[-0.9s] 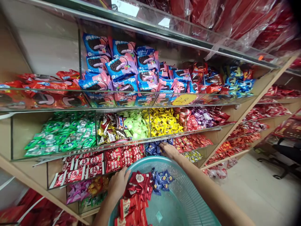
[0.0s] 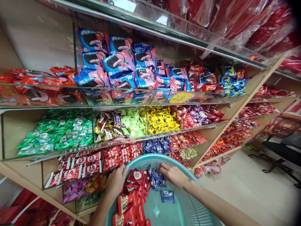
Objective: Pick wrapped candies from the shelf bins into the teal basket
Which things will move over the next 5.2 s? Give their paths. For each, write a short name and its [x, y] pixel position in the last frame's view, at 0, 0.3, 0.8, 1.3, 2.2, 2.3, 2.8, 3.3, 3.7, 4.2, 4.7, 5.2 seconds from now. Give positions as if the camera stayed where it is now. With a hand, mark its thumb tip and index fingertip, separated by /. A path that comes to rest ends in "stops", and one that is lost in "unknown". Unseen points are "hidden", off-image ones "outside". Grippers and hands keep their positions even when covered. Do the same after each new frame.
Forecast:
blue wrapped candy: [167, 196] [167, 191] [165, 192] [162, 179] [160, 171] [160, 171] [160, 173] hidden hidden hidden hidden hidden
blue wrapped candy: hidden hidden hidden hidden hidden hidden hidden hidden hidden [148, 146] [150, 146] [160, 149]
right hand: [164, 173]/[161, 174] [171, 195]/[168, 187] [173, 197]/[169, 195] [169, 180]/[166, 179] [157, 166]/[158, 167] [157, 165]/[157, 164] [158, 175]/[159, 168] [164, 149]/[163, 149] [155, 147]/[153, 143] [148, 146]/[151, 145] [148, 144]/[150, 146] [162, 151]/[162, 153]

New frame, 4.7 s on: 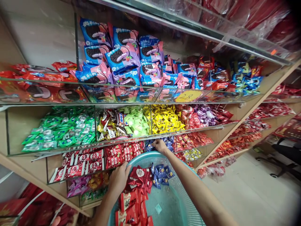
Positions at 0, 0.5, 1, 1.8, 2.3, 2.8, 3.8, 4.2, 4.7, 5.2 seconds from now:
teal plastic basket: [161, 193] [162, 194] [163, 196] [162, 196] [162, 196] [164, 197] [165, 197] [163, 196] [163, 196] [164, 199]
blue wrapped candy: [153, 146] [164, 150] [167, 165] [168, 172] [166, 171] [164, 170] hidden hidden hidden hidden
blue wrapped candy: hidden hidden hidden hidden hidden hidden hidden [155, 148] [158, 148] [167, 157]
right hand: [151, 144]/[153, 146] [166, 151]/[166, 153] [172, 174]/[168, 173] [171, 167]/[171, 163] [170, 169]/[168, 167] [170, 172]/[167, 167] [161, 151]/[161, 152] [154, 153]/[155, 149] [158, 144]/[159, 147] [168, 156]/[167, 154]

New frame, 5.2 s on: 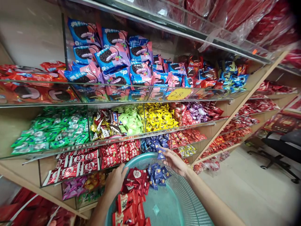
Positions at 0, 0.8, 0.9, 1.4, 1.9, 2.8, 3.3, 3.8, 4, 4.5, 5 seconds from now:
blue wrapped candy: [161, 154] [163, 160] [163, 161] [160, 166] [159, 163] [164, 166] [166, 170] [165, 172] [165, 173] [164, 173] hidden
right hand: [162, 153]/[162, 151] [163, 164]/[162, 157] [162, 163]/[161, 157] [161, 161]/[159, 159] [162, 160]/[160, 157] [164, 159]/[165, 159] [167, 173]/[168, 170] unknown

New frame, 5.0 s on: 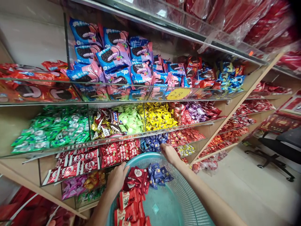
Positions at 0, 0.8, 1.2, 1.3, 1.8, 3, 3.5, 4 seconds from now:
teal plastic basket: [160, 193] [161, 195] [162, 198] stops
right hand: [163, 150]/[161, 149] [173, 197]/[167, 186] [172, 186]/[170, 185] [170, 182]/[169, 182] [166, 174]/[164, 172] [166, 173]/[166, 173] [166, 176]/[167, 175] [167, 175]/[168, 177]

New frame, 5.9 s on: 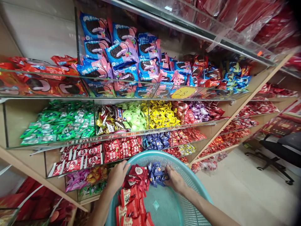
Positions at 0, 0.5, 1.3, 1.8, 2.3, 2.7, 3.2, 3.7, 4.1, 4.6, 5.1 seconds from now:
blue wrapped candy: hidden hidden hidden [157, 140] [166, 156] [169, 172] [167, 177] hidden hidden hidden hidden
blue wrapped candy: hidden hidden hidden hidden hidden hidden hidden hidden hidden [169, 137] [169, 160]

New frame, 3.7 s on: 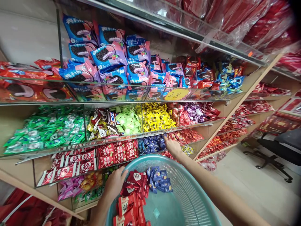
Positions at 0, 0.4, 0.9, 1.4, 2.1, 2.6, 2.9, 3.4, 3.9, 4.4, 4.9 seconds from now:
blue wrapped candy: hidden hidden [165, 139] [165, 164] [167, 176] [166, 179] [167, 179] hidden hidden hidden hidden
blue wrapped candy: hidden hidden hidden hidden hidden hidden hidden hidden [159, 139] [162, 140] [163, 167]
right hand: [167, 143]/[165, 139] [165, 138]/[165, 137] [165, 139]/[167, 137] [170, 163]/[172, 169] [167, 179]/[169, 181] [164, 181]/[164, 190] [163, 183]/[170, 196] [165, 142]/[158, 140] [164, 141]/[159, 140] [164, 147]/[162, 141] [164, 169]/[165, 162]

